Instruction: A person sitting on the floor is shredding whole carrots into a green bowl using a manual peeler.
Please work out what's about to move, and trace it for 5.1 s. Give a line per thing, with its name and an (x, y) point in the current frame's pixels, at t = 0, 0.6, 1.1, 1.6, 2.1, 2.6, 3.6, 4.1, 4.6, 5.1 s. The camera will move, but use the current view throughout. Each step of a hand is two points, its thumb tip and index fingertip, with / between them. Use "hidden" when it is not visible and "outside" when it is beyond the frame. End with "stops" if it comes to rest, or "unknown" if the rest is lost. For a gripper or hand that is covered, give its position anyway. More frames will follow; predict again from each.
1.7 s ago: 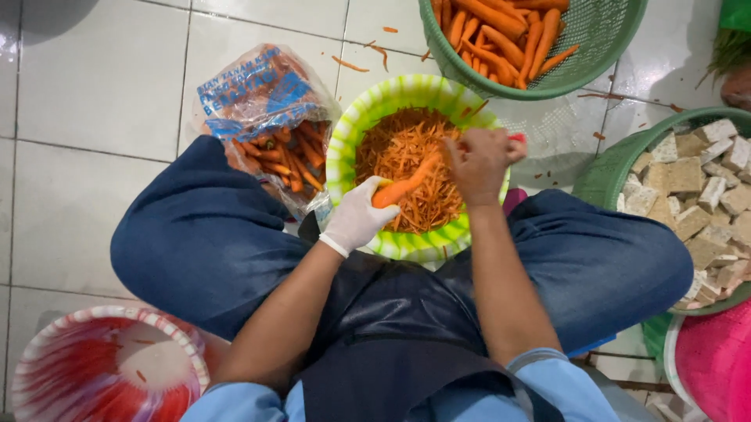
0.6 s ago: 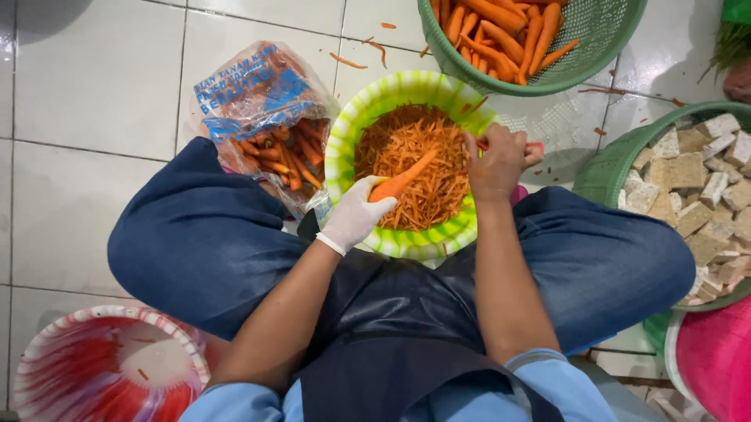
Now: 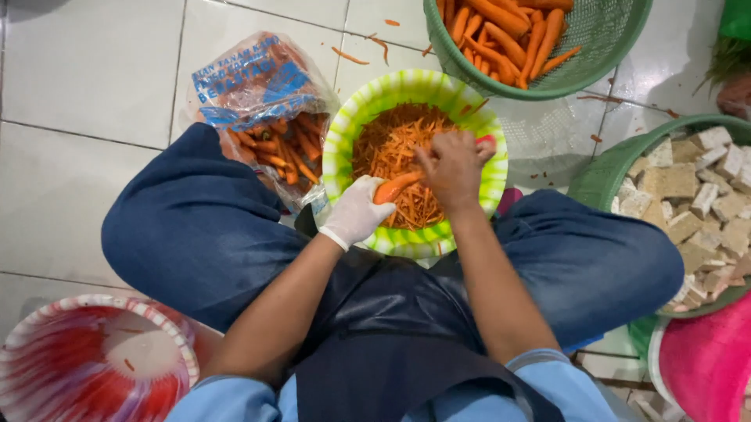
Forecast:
whole orange carrot: (401, 183) (397, 182) (398, 191) (403, 172) (391, 194) (407, 184) (398, 185) (411, 180) (393, 189) (417, 178)
red hand peeler: (455, 152) (461, 154) (438, 165) (493, 155) (427, 166) (466, 159) (442, 166) (483, 161) (435, 170) (481, 154)
left hand: (393, 212)/(386, 192) (393, 209)/(384, 195) (396, 210)/(391, 183) (396, 203)/(386, 181) (395, 212)/(388, 191) (399, 208)/(388, 185) (395, 210)/(386, 185) (394, 211)/(389, 183) (395, 208)/(388, 181) (405, 202)/(395, 178)
right hand: (415, 151)/(437, 160) (424, 144)/(444, 154) (404, 156)/(422, 167) (462, 141)/(479, 154) (385, 163)/(407, 170) (457, 137)/(468, 150) (408, 155)/(426, 168) (457, 140)/(473, 151) (397, 160)/(418, 170) (460, 133)/(473, 144)

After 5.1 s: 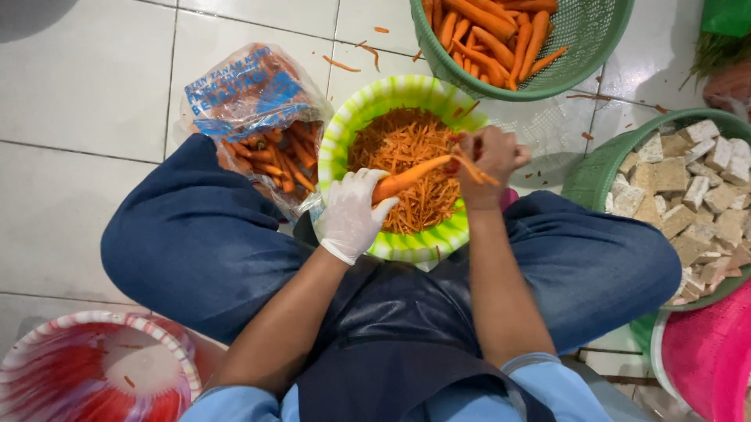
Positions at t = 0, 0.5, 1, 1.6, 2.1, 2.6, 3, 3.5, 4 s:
whole orange carrot: (408, 177) (374, 157) (395, 163) (410, 178) (405, 183) (400, 204) (411, 183) (408, 183) (402, 189)
red hand peeler: (472, 151) (426, 177) (449, 189) (477, 132) (459, 132) (444, 158) (477, 137) (495, 121) (458, 142)
left hand: (398, 202)/(386, 178) (382, 179)/(377, 163) (376, 173)/(371, 156) (405, 207)/(403, 207) (401, 202)/(403, 201) (399, 202)/(403, 198) (399, 209)/(407, 201) (402, 210)/(400, 197) (398, 207)/(392, 199)
right hand: (450, 131)/(464, 142) (422, 160)/(421, 167) (429, 162)/(422, 148) (433, 149)/(448, 148) (409, 147)/(437, 147) (398, 168)/(422, 169) (427, 138)/(446, 147) (440, 127)/(466, 127) (405, 149)/(431, 153)

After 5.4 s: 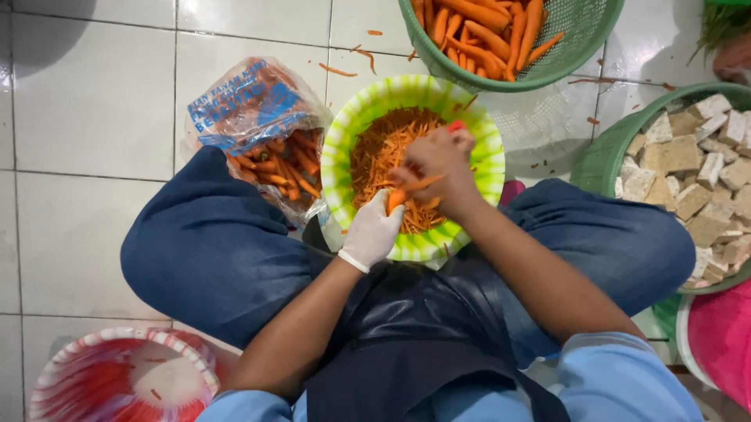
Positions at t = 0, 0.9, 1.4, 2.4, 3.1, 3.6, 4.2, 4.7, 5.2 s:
whole orange carrot: (397, 197) (403, 176) (396, 175) (380, 206) (371, 180) (395, 176) (396, 174) (403, 161) (411, 170)
red hand peeler: (434, 150) (471, 122) (492, 165) (426, 164) (479, 127) (451, 144) (439, 149) (486, 122) (443, 144)
left hand: (403, 209)/(395, 199) (395, 203)/(384, 193) (399, 202)/(388, 189) (379, 194)/(391, 195) (382, 222)/(386, 200) (399, 184)/(396, 171) (389, 183)/(399, 173) (384, 182)/(396, 171) (401, 191)/(406, 173)
right hand: (395, 167)/(413, 166) (412, 128)/(440, 131) (447, 168)/(465, 172) (403, 166)/(415, 157) (452, 121)/(464, 124) (412, 149)/(433, 149) (413, 144)/(426, 144) (450, 108)/(471, 118) (446, 117)/(441, 140)

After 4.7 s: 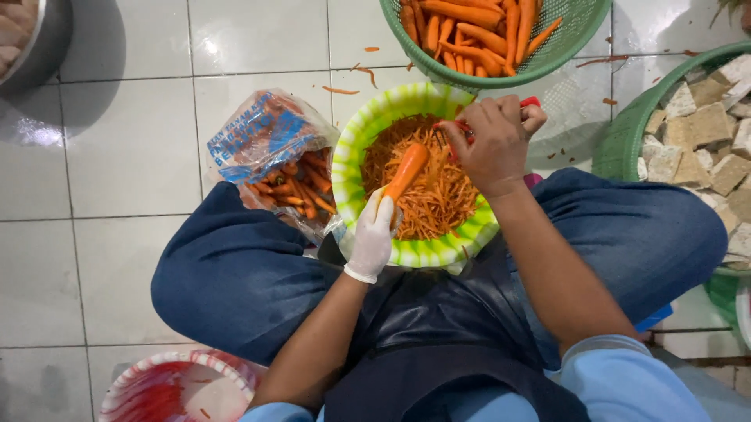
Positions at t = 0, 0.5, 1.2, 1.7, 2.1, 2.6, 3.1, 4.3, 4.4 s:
whole orange carrot: (405, 175) (413, 183) (406, 179) (406, 181) (402, 199) (414, 182) (418, 194) (411, 182) (415, 184)
red hand peeler: (479, 130) (444, 154) (479, 127) (469, 131) (430, 170) (477, 131) (446, 162) (468, 127) (476, 127)
left hand: (388, 197)/(400, 185) (405, 204)/(410, 186) (404, 208)/(401, 184) (405, 209)/(397, 187) (411, 211)/(400, 193) (409, 210)/(400, 188) (421, 221)/(414, 204) (413, 216)/(398, 186) (414, 216)/(399, 188)
right hand: (442, 120)/(464, 128) (443, 129)/(441, 150) (441, 120)/(469, 123) (429, 132)/(452, 132) (393, 173)/(417, 168) (449, 123)/(473, 127) (435, 137)/(444, 153) (425, 134)/(457, 136) (437, 126)/(465, 132)

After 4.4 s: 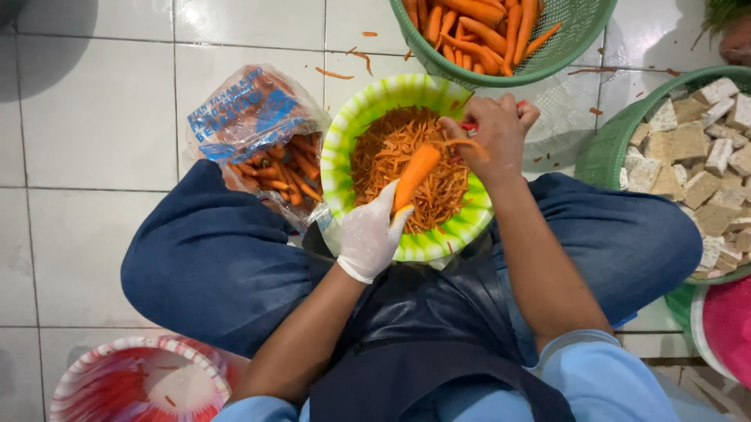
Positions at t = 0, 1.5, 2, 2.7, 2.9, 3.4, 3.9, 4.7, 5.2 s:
whole orange carrot: (413, 177) (393, 190) (393, 203) (389, 207) (388, 207) (395, 207) (392, 207) (389, 203) (390, 211)
red hand peeler: (479, 123) (437, 151) (445, 144) (443, 148) (438, 154) (442, 138) (446, 136) (437, 143) (435, 152)
left hand: (410, 210)/(396, 180) (396, 189)/(396, 185) (385, 183)/(397, 182) (391, 188)/(400, 183) (391, 184)/(396, 181) (393, 189)/(396, 179) (386, 184)/(400, 180) (387, 182)/(395, 178) (374, 176)/(405, 201)
right hand: (439, 119)/(466, 128) (405, 144)/(435, 151) (408, 137)/(432, 147) (422, 127)/(444, 146) (422, 120)/(440, 150) (406, 138)/(439, 147) (412, 138)/(444, 143) (403, 141)/(436, 149) (388, 159)/(427, 162)

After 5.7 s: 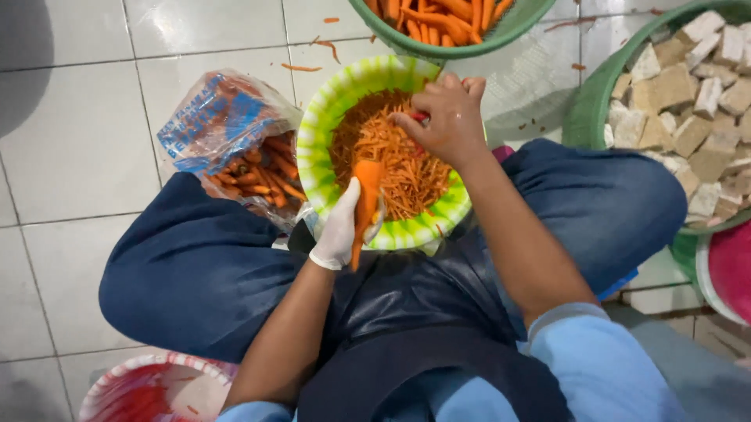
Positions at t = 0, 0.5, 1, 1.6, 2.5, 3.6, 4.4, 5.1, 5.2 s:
whole orange carrot: (365, 205) (370, 196) (371, 198) (365, 199) (374, 194) (352, 184) (487, 54) stops
red hand peeler: (427, 116) (414, 133) (409, 136) (396, 146) (412, 148) (410, 177) (533, 75) (480, 164) (479, 164)
left hand: (357, 181)/(387, 193) (362, 179)/(382, 176) (357, 180)/(385, 180) (349, 174)/(375, 206) (394, 207)/(381, 190) (367, 197)/(360, 189) (282, 112)/(289, 106) (272, 174)/(281, 188) (299, 166)/(289, 182)
right hand: (393, 118)/(426, 124) (372, 135)/(408, 139) (368, 138)/(403, 142) (361, 141)/(397, 144) (382, 135)/(418, 144) (395, 157)/(411, 153) (534, 30)/(516, 11) (464, 147)/(482, 148) (464, 148)/(481, 146)

